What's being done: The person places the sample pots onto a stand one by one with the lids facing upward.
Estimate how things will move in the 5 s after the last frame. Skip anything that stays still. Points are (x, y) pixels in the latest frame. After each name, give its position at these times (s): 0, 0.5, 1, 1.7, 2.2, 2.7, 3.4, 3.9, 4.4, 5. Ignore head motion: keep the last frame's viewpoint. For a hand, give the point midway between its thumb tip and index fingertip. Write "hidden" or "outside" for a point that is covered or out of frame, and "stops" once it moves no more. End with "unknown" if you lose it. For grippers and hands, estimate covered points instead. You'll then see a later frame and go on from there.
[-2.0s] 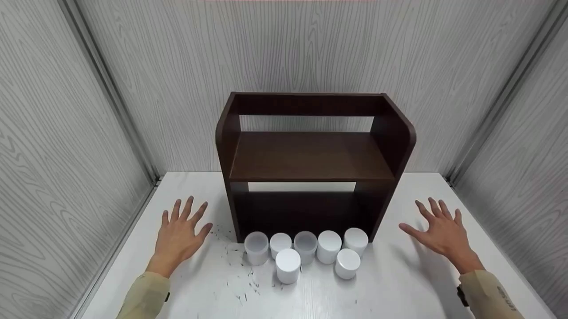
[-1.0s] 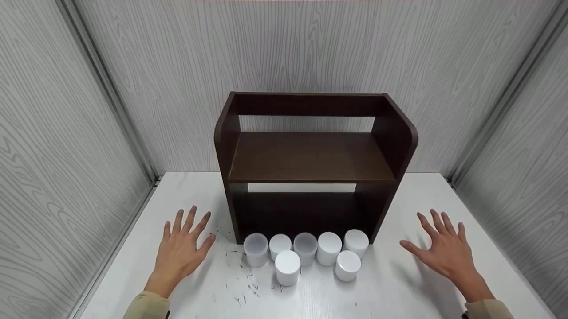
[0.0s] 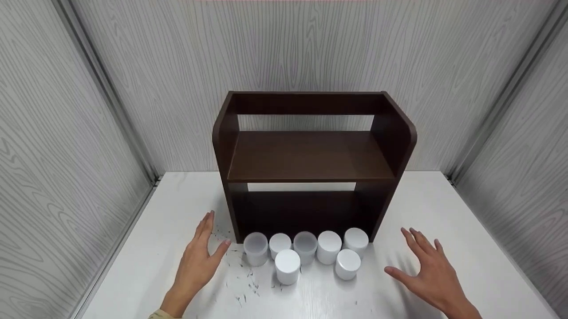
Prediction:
left hand: (217, 221) (221, 212) (228, 200) (231, 195) stops
right hand: (390, 243) (373, 253) (360, 257) (349, 258) (344, 260) (341, 262) stops

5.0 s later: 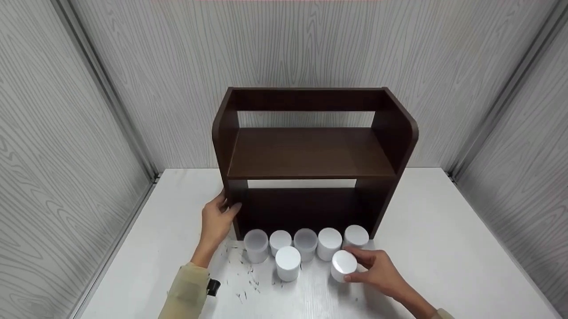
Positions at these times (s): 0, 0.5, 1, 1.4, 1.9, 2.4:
short white sample pot: (343, 266) (345, 255) (344, 238) (339, 220) (328, 196) (308, 168)
right hand: (340, 257) (342, 247) (341, 231) (337, 212) (326, 187) (305, 158)

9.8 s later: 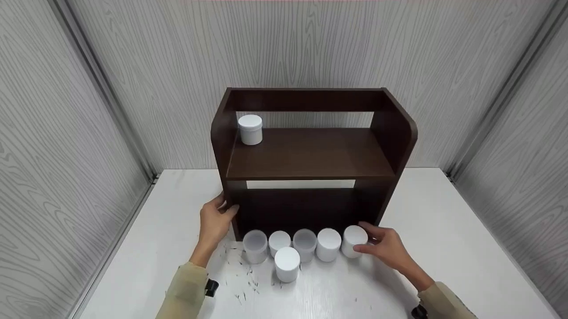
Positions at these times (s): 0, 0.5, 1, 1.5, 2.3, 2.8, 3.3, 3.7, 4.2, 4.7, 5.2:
tall white sample pot: (354, 242) (358, 244) (359, 248) (360, 249) (360, 250) (360, 249) (358, 246) (355, 244) (350, 230) (338, 213) (320, 187)
right hand: (353, 231) (355, 234) (358, 237) (359, 239) (359, 240) (360, 239) (359, 235) (355, 232) (349, 220) (338, 201) (320, 174)

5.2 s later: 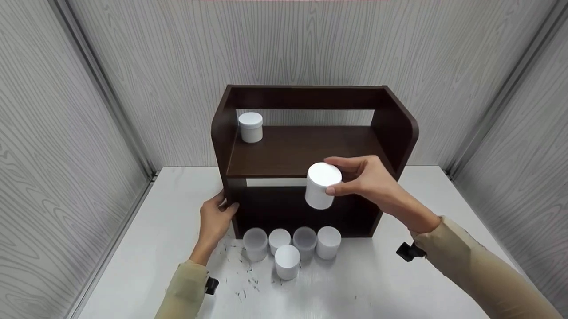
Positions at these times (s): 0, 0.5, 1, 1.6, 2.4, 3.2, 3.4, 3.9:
tall white sample pot: (322, 185) (301, 160) (280, 148) (260, 139) (253, 138) (248, 141) stops
right hand: (321, 172) (299, 145) (277, 133) (256, 123) (249, 122) stops

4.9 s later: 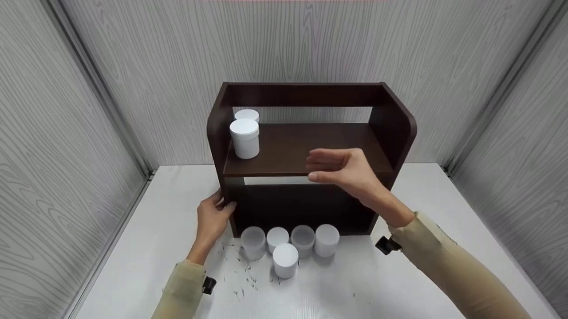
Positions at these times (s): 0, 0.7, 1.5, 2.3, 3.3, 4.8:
right hand: (305, 163) (342, 219) (350, 244) (344, 237) (329, 229) (328, 233)

